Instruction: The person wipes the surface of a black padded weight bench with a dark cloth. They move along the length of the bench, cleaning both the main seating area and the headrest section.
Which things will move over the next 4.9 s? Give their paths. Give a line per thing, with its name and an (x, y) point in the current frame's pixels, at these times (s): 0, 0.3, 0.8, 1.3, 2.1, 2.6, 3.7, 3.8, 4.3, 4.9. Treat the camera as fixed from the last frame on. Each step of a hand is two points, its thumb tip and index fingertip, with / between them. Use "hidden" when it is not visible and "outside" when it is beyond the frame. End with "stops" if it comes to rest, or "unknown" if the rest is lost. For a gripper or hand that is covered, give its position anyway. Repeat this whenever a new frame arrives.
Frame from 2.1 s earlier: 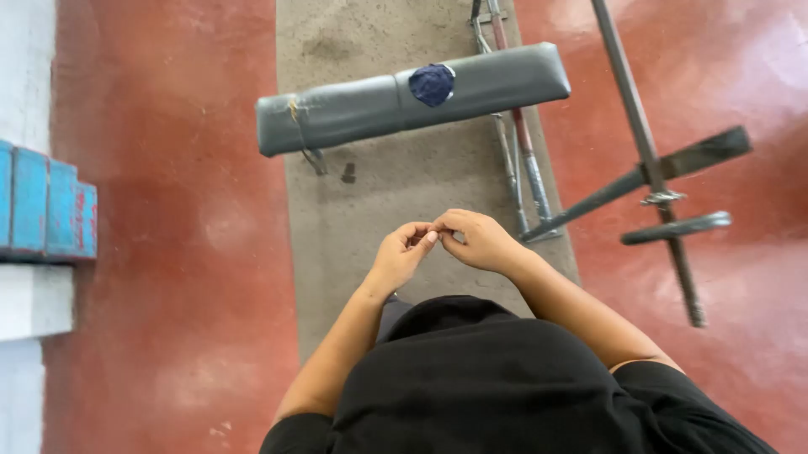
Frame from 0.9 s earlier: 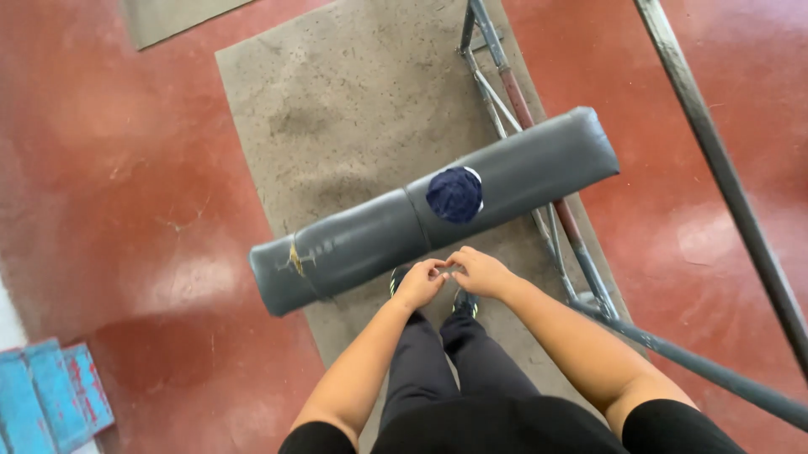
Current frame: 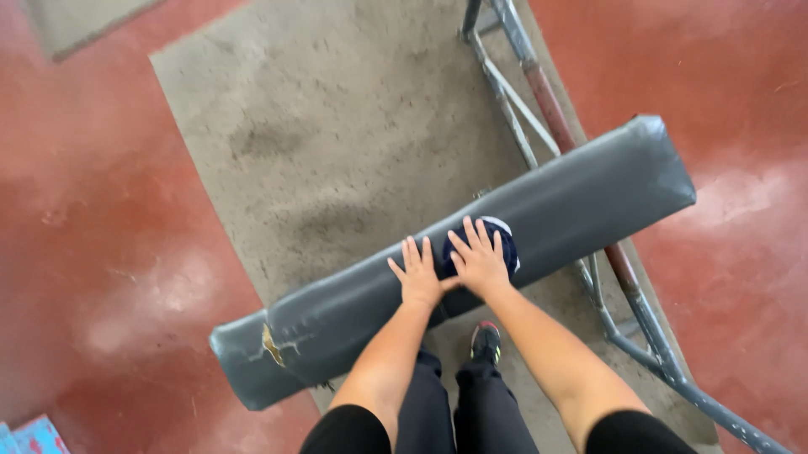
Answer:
navy and white cleaning cloth: (481, 248) (486, 245) (474, 240) (498, 234) (501, 240) (526, 212) (511, 249) (512, 247) (569, 222) (562, 193)
left hand: (462, 279)/(425, 241) (437, 248)/(423, 234) (433, 247)/(419, 232) (448, 250)/(422, 234) (460, 297)/(438, 232) (467, 292)/(438, 232) (466, 299)/(438, 238) (467, 297)/(438, 238) (522, 216)/(508, 193) (517, 215)/(508, 191)
right hand: (454, 255)/(451, 233) (457, 256)/(451, 233) (447, 248)/(441, 224) (471, 235)/(474, 212) (470, 254)/(475, 223) (490, 220)/(497, 192) (487, 250)/(492, 226) (487, 250)/(490, 226) (547, 215)/(575, 195) (539, 196)/(543, 178)

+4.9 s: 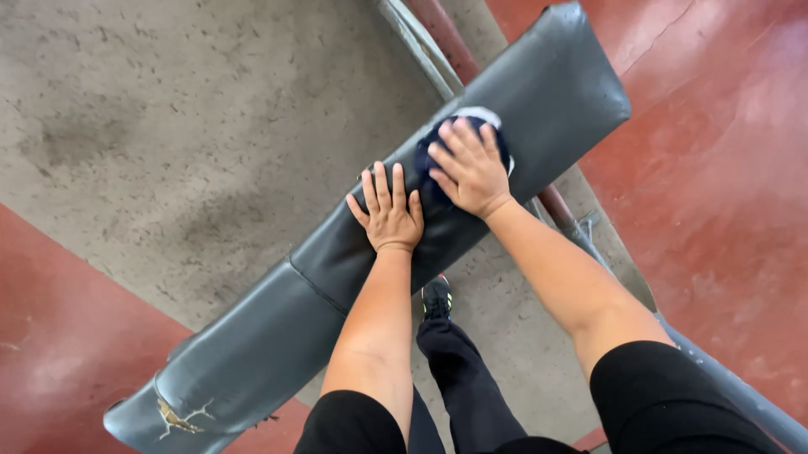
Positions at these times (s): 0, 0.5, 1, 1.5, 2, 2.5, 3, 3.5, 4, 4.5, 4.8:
navy and white cleaning cloth: (465, 153) (567, 55) (547, 143) (546, 148) (530, 145) (447, 250) (464, 160) (370, 226) (430, 233) (335, 229) (335, 286)
left hand: (416, 191)/(396, 166) (416, 188)/(397, 162) (416, 192)/(399, 164) (415, 193)/(399, 165) (417, 192)/(397, 167) (396, 200)/(385, 173) (383, 301)/(314, 250) (383, 299)/(323, 245) (386, 298)/(326, 244) (376, 312)/(301, 274) (353, 344)/(279, 309)
right hand: (433, 170)/(432, 144) (550, 36)/(574, 12) (537, 132)/(565, 114) (527, 137)/(548, 107) (507, 142)/(533, 113) (444, 244)/(474, 235) (432, 164)/(443, 134) (358, 241)/(346, 223) (411, 243)/(413, 215) (309, 244)/(301, 218) (323, 307)/(311, 283)

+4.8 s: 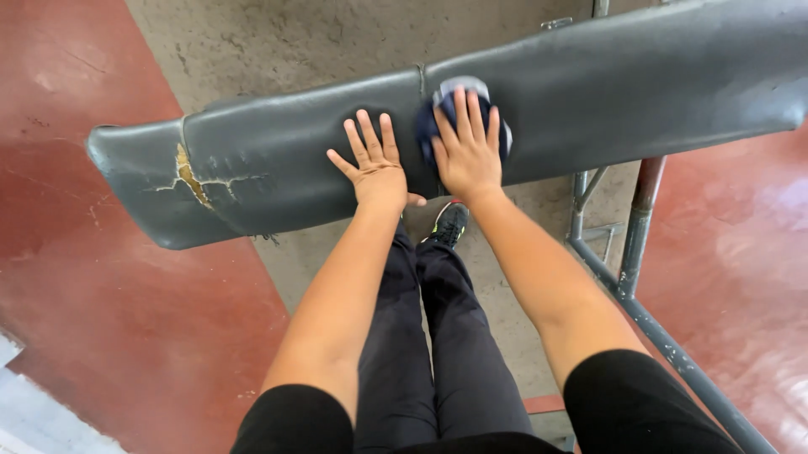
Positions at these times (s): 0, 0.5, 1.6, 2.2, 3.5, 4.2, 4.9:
navy and white cleaning cloth: (463, 124) (447, 117) (477, 99) (388, 168) (341, 146) (367, 151) (438, 185)
left hand: (424, 201)/(379, 119) (426, 192)/(384, 114) (416, 199)/(380, 116) (354, 214)/(312, 149) (326, 194)/(280, 139) (336, 200)/(276, 137) (346, 207)/(269, 145)
right hand: (435, 140)/(440, 106) (415, 136)/(426, 99) (444, 119)/(451, 87) (367, 188)/(368, 154) (324, 171)/(309, 143) (353, 183)/(337, 155) (438, 203)/(428, 185)

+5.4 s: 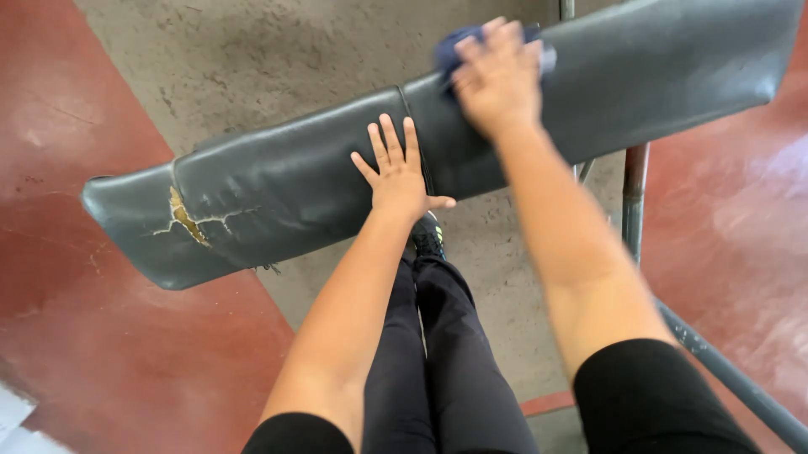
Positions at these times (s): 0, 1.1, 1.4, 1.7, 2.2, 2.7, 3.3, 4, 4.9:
navy and white cleaning cloth: (492, 63) (542, 127) (491, 96) (609, 85) (504, 96) (609, 115) (554, 100) (767, 21) (564, 92)
left hand: (448, 205)/(401, 124) (440, 204)/(405, 128) (439, 203)/(403, 127) (444, 205)/(399, 130) (441, 204)/(396, 126) (442, 204)/(398, 127) (458, 195)/(405, 124) (537, 170)/(491, 93) (532, 170)/(505, 104)
right hand: (461, 79)/(467, 46) (509, 148)/(523, 110) (462, 121)/(461, 84) (568, 101)/(595, 61) (474, 119)/(478, 82) (570, 132)/(603, 98) (520, 121)/(529, 81) (745, 20)/outside (539, 118)/(539, 84)

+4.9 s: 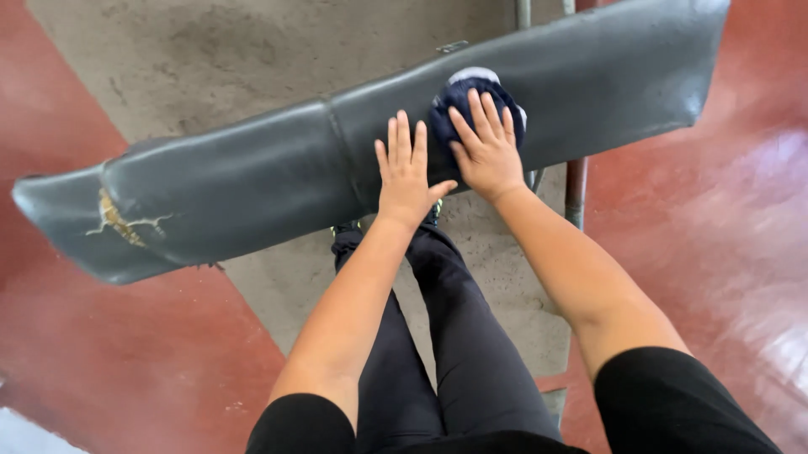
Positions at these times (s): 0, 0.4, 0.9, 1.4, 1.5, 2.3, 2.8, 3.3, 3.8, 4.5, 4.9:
navy and white cleaning cloth: (477, 116) (431, 149) (388, 146) (483, 115) (458, 82) (226, 148) (271, 140) (254, 232) outside outside outside
left hand: (453, 187)/(420, 125) (397, 213)/(367, 183) (366, 213)/(326, 180) (370, 232)/(316, 171) (373, 233)/(316, 170) (278, 260)/(209, 238) (259, 278)/(207, 236) (172, 323)/(152, 287) outside outside outside
right hand: (456, 140)/(454, 107) (452, 147)/(449, 115) (383, 162)/(379, 134) (451, 130)/(459, 92) (423, 93)/(427, 63) (204, 173)/(186, 141) (248, 143)/(237, 117) (262, 235)/(245, 230) outside outside outside

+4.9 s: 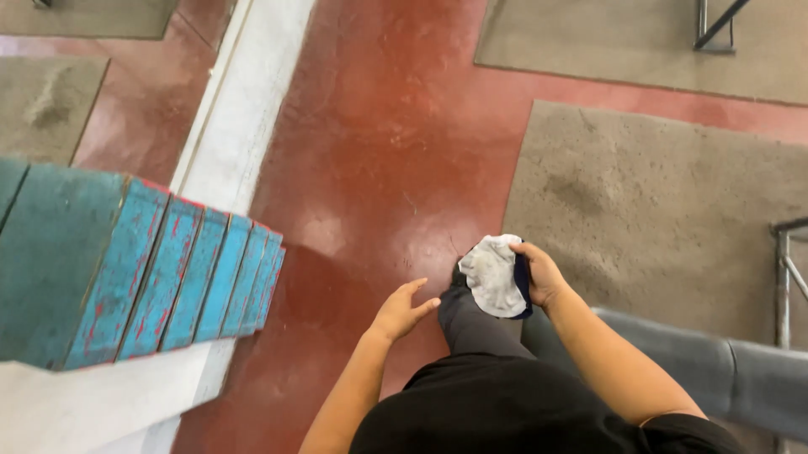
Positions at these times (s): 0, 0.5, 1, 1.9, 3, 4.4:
navy and white cleaning cloth: (495, 276) (457, 127) outside outside outside outside
left hand: (438, 302)/(425, 281) (439, 139)/(424, 116) outside outside outside outside
right hand: (510, 246)/(502, 244) (461, 118)/(459, 112) outside outside outside outside

